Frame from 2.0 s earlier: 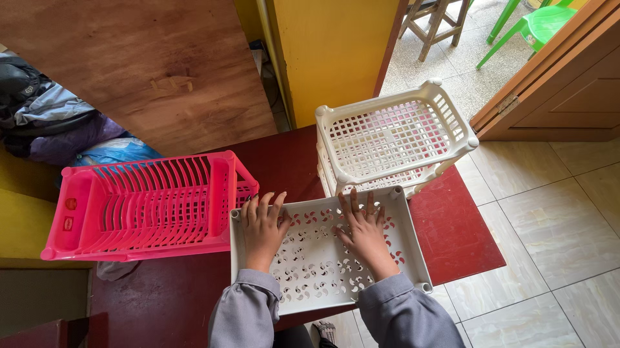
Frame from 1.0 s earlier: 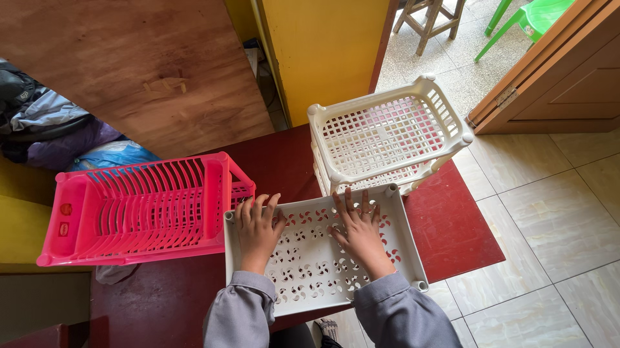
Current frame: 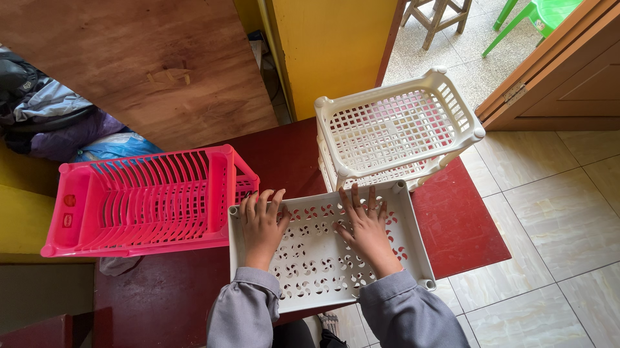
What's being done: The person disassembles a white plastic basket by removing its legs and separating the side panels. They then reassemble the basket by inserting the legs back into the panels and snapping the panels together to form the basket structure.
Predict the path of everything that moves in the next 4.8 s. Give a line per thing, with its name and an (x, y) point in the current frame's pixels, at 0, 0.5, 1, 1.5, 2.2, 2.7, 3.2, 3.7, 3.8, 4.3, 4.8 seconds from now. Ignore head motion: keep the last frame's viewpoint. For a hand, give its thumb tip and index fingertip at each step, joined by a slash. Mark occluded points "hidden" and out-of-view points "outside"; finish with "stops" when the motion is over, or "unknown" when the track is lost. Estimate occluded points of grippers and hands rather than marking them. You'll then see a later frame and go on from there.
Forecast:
pink plastic dish rack: (150, 203) (150, 203) (150, 203) (150, 203) (150, 203) (150, 203) (150, 203) (150, 203) (150, 203) (162, 194) (155, 184)
left hand: (286, 210)/(281, 192) (286, 210)/(281, 192) (286, 209)/(282, 193) (285, 211)/(280, 193) (284, 210)/(279, 193) (281, 214)/(279, 191) (285, 215)/(275, 182) (232, 252)/(221, 211) (215, 253)/(203, 216) (149, 233)/(148, 220) (156, 216)/(151, 209)
right hand: (333, 226)/(342, 190) (333, 226)/(342, 189) (334, 226)/(342, 190) (333, 226)/(341, 191) (333, 226)/(341, 191) (332, 227)/(341, 191) (337, 225)/(341, 190) (340, 225)/(349, 189) (339, 224)/(349, 188) (315, 233)/(323, 200) (279, 322)/(266, 287)

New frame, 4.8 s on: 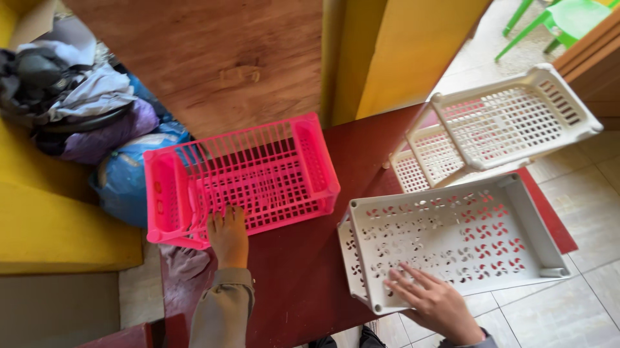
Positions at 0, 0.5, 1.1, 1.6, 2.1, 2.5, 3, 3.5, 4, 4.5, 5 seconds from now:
beige rack with pinwheel holes: (450, 242) (395, 256) (347, 252) (346, 250) (339, 251) (335, 245) (338, 247) (286, 282) (215, 314) (215, 314) (210, 323)
left hand: (240, 215)/(234, 208) (258, 216)/(240, 193) (266, 245)/(237, 222) (256, 241)/(239, 221) (253, 234)/(233, 219) (279, 258)/(243, 237) (265, 273)/(241, 239) (200, 311)/(176, 277) (129, 343)/(100, 316) (152, 341)/(121, 317) (342, 316)/(315, 283)
right hand: (402, 314)/(387, 279) (344, 326)/(334, 302) (304, 332)/(297, 310) (304, 329)/(295, 306) (296, 327)/(288, 300) (292, 310)/(284, 285) (325, 289)/(311, 262) (368, 269)/(380, 230) (301, 293)/(313, 249) (305, 285)/(315, 242) (326, 277)/(316, 253)

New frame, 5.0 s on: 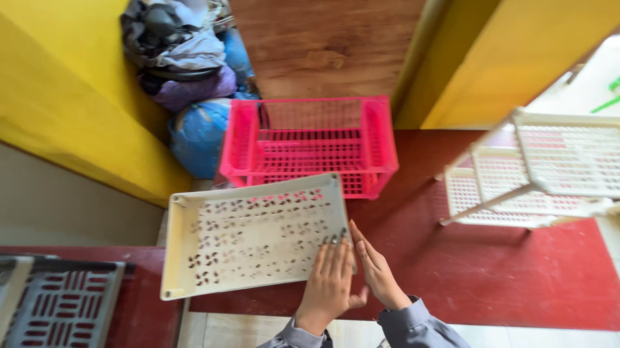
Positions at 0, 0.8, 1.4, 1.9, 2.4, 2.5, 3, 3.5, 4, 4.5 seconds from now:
white three-tier plastic basket rack: (536, 174) (536, 174) (536, 174) (527, 174) (527, 184) (520, 186) (513, 181) (510, 180) (497, 200) (495, 192)
beige rack with pinwheel holes: (257, 237) (249, 237) (273, 229) stops
left hand: (363, 282)/(348, 244) (322, 248)/(321, 246) (505, 210)/(487, 182) (496, 198)/(496, 189) (491, 207)/(489, 194) (486, 209)/(481, 194) (486, 208)/(487, 207) (493, 212)/(496, 206) (458, 197)/(457, 199) (461, 219)/(461, 213)
right hand: (359, 244)/(354, 223) (543, 276)/(545, 254) (543, 222)/(550, 199) (522, 191)/(524, 179) (532, 213)/(536, 183) (548, 210)/(554, 181) (556, 198)/(544, 174) (558, 198)/(544, 175) (533, 212)/(526, 186) (535, 210)/(521, 186)

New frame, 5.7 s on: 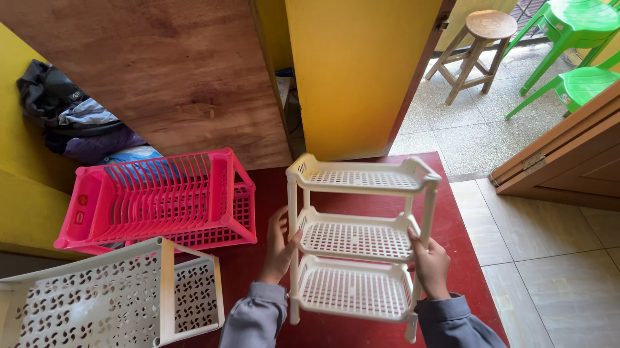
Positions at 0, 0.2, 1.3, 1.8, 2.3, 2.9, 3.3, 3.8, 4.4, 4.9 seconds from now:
white three-tier plastic basket rack: (356, 239) (352, 256) (325, 212) (333, 204) (332, 202) (333, 201) (333, 198) stops
short white plastic leg: (412, 331) (406, 314) (390, 265) (393, 256) (392, 249) (393, 251) (403, 291) (415, 242) stops
short white plastic leg: (294, 313) (302, 337) (290, 284) (294, 272) (293, 269) (292, 268) (293, 265) stops
short white plastic leg: hidden hidden (380, 265) (385, 257) (384, 257) (384, 257) (384, 251) stops
left hand: (300, 231)/(288, 209) (298, 246)/(293, 232) (290, 234)/(289, 234) (359, 259)/(342, 247) (357, 257)/(337, 253) (358, 257)/(338, 252) (357, 253)/(338, 248) (359, 255)/(343, 247) (357, 253)/(341, 243) (356, 254)/(336, 241)
right hand: (411, 232)/(409, 242) (397, 233)/(399, 248) (384, 246)/(384, 259) (394, 243)/(388, 258) (391, 246)/(390, 259) (391, 251)/(394, 258) (396, 291)/(403, 281) (412, 244)/(420, 239) (411, 244)/(413, 238) (402, 258)/(417, 220)

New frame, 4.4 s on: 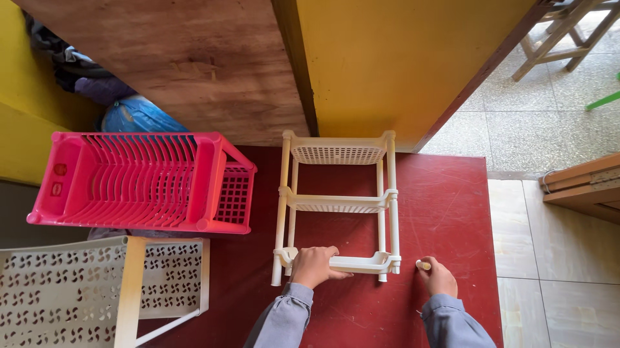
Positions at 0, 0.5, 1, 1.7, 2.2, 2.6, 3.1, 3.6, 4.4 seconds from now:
white three-tier plastic basket rack: (338, 204) (334, 204) (333, 205) (336, 206) (335, 208) (335, 206) (328, 213) (331, 205) (337, 198)
short white plastic leg: (276, 274) (273, 274) (276, 270) (280, 266) (278, 276) (280, 276) (299, 273) (426, 253) (422, 262)
left hand: (350, 277)/(335, 260) (348, 277)/(330, 254) (294, 263)/(270, 254) (284, 262)/(286, 270) (275, 267)/(289, 276) (285, 278)/(275, 276) (308, 278)/(301, 262) (355, 268)/(345, 245) (352, 263)/(342, 257)
right hand: (419, 265)/(423, 258) (405, 280)/(432, 241) (362, 255)/(374, 234) (323, 268)/(342, 264) (323, 269)/(343, 264) (323, 269)/(342, 264) (334, 263)/(336, 243) (433, 265)/(443, 255) (424, 271)/(435, 258)

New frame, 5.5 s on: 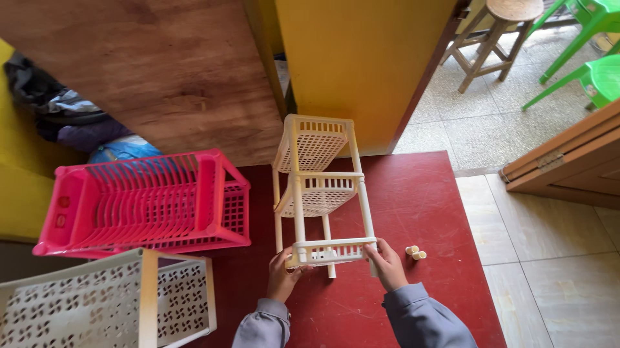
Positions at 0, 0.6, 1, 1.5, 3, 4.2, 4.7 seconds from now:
white three-tier plastic basket rack: (320, 191) (289, 194) (292, 190) (292, 191) (290, 185) (293, 183) (315, 206)
short white plastic leg: (373, 267) (337, 254) (335, 254) (336, 250) (395, 256) (398, 247) (398, 247)
left hand: (314, 266)/(299, 248) (313, 241)/(299, 233) (318, 236)/(297, 240) (317, 236)/(298, 239) (315, 236)/(297, 237) (298, 230)/(295, 235) (291, 255)/(293, 262)
right hand: (368, 246)/(363, 242) (330, 244)/(346, 254) (333, 246)/(325, 259) (328, 249)/(331, 266) (389, 256)/(391, 251) (396, 244)/(401, 223) (358, 256)/(362, 252)

